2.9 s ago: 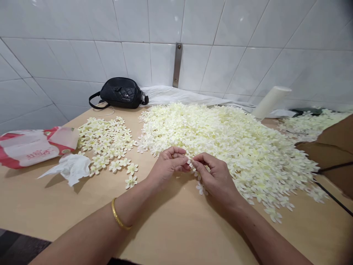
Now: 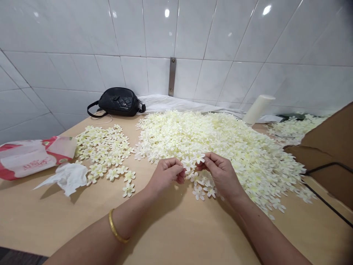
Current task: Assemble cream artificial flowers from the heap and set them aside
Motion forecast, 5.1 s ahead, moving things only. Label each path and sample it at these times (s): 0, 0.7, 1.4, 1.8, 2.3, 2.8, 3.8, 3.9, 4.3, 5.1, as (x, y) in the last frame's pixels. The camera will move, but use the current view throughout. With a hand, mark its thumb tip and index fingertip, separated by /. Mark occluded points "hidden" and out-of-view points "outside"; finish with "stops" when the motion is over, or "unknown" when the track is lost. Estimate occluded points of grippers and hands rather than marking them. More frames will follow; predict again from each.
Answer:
cream artificial flower: (189, 163) (174, 219) stops
cream artificial flower: (199, 158) (187, 162) (190, 166) (187, 168) (187, 167) (191, 171) (188, 169) (188, 171) (188, 173) (192, 128)
left hand: (186, 169)/(186, 175) (184, 166)/(185, 171) (190, 168)/(188, 169) (189, 171)/(187, 166) (187, 172)/(185, 170) (190, 168)/(186, 173) (188, 167)/(189, 173) (188, 167)/(189, 173) (189, 169)/(187, 173) (192, 127)/(191, 128)
right hand: (202, 157)/(201, 163) (194, 164)/(190, 163) (191, 164)/(195, 176) (190, 171)/(189, 179) (196, 170)/(189, 171) (196, 163)/(198, 171) (192, 170)/(184, 176) (192, 170)/(183, 176) (191, 171)/(182, 175) (193, 171)/(188, 175)

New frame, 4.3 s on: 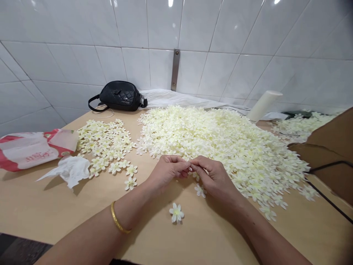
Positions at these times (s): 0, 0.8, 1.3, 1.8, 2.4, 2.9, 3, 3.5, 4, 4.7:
cream artificial flower: (176, 213) (176, 213) (176, 213) (182, 204) (184, 162) (184, 164) (182, 165) (183, 163) hidden hidden
cream artificial flower: (190, 169) (195, 123) hidden hidden hidden hidden hidden hidden hidden hidden
left hand: (191, 164)/(190, 168) (196, 122)/(194, 122) (181, 147)/(178, 150) (175, 204)/(177, 208) (182, 161)/(179, 164) (186, 169)/(188, 169) (186, 168)/(186, 169) (186, 167)/(187, 171) (167, 154)/(165, 155) (179, 172)/(177, 170)
right hand: (194, 166)/(184, 170) (196, 166)/(190, 171) (194, 169)/(188, 172) (190, 171)/(185, 175) (190, 165)/(186, 165) (189, 166)/(186, 171) (188, 168)/(184, 174) (187, 169)/(184, 169) (189, 167)/(185, 169) (184, 175)/(175, 168)

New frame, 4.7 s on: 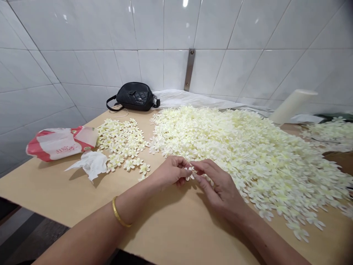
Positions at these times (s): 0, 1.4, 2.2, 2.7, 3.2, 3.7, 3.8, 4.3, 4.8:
cream artificial flower: (190, 173) (196, 171) (196, 176) (195, 176) (195, 171) (198, 170) (201, 168) (195, 167) (196, 170)
left hand: (193, 174)/(191, 172) (198, 169)/(193, 171) (198, 174)/(199, 181) (198, 174)/(199, 180) (197, 168)/(194, 172) (199, 165)/(196, 170) (201, 168)/(198, 174) (199, 169)/(195, 176) (199, 172)/(198, 179)
right hand: (199, 177)/(190, 169) (200, 169)/(202, 175) (202, 175)/(197, 181) (200, 173)/(195, 182) (202, 170)/(194, 173) (202, 166)/(202, 171) (204, 164)/(204, 169) (205, 172)/(194, 170) (202, 172)/(192, 175)

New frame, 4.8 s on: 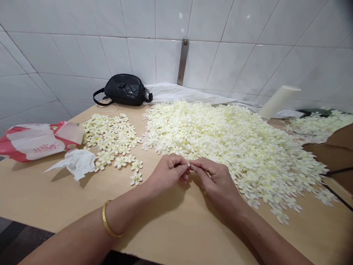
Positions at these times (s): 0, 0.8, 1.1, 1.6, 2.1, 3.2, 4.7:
cream artificial flower: (189, 165) (189, 165) (190, 166) (188, 167) (188, 167) (200, 117) hidden
left hand: (192, 167)/(191, 174) (192, 166)/(191, 173) (192, 166)/(190, 173) (190, 166)/(189, 171) (189, 167)/(189, 172) (202, 116)/(198, 116) (194, 163)/(191, 166)
right hand: (195, 167)/(186, 170) (195, 167)/(185, 169) (196, 166)/(185, 168) (193, 169)/(182, 172) (193, 167)/(184, 172) (197, 171)/(194, 178) (198, 166)/(187, 166)

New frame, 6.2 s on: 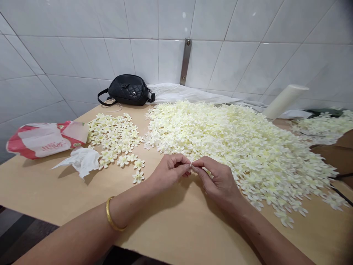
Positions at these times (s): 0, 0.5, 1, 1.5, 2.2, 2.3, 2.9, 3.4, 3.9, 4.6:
cream artificial flower: (191, 167) (191, 169) (192, 169) (194, 161) (209, 120) hidden hidden hidden hidden hidden
cream artificial flower: hidden hidden hidden hidden hidden hidden (215, 152) (200, 162) (204, 161) (204, 160)
left hand: (196, 167)/(194, 173) (196, 169)/(195, 174) (196, 168)/(192, 173) (191, 162)/(191, 165) (206, 121)/(208, 121) (210, 119)/(213, 118) (215, 144)/(212, 152) (203, 162)/(199, 163) (209, 164)/(204, 164) (204, 161)/(197, 162)
right hand: (197, 168)/(190, 171) (198, 169)/(191, 173) (196, 168)/(190, 172) (200, 160)/(198, 163) (202, 163)/(199, 170) (205, 162)/(201, 169) (224, 154)/(217, 152) (207, 159)/(201, 157) (210, 155)/(208, 166) (210, 154)/(203, 163)

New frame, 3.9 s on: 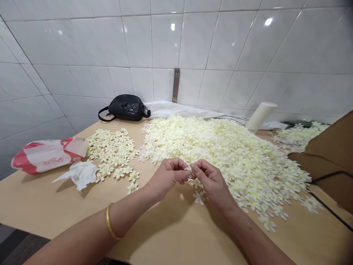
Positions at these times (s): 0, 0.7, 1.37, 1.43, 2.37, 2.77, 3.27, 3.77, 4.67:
cream artificial flower: hidden hidden hidden hidden hidden hidden hidden (174, 163) (181, 170)
right hand: (194, 165)/(194, 174) (194, 164)/(189, 172) (194, 166)/(193, 175) (194, 165)/(193, 175) (184, 179)/(182, 181) (193, 169)/(192, 174) (195, 167)/(194, 171) (192, 169)/(189, 172) (186, 175)/(181, 180)

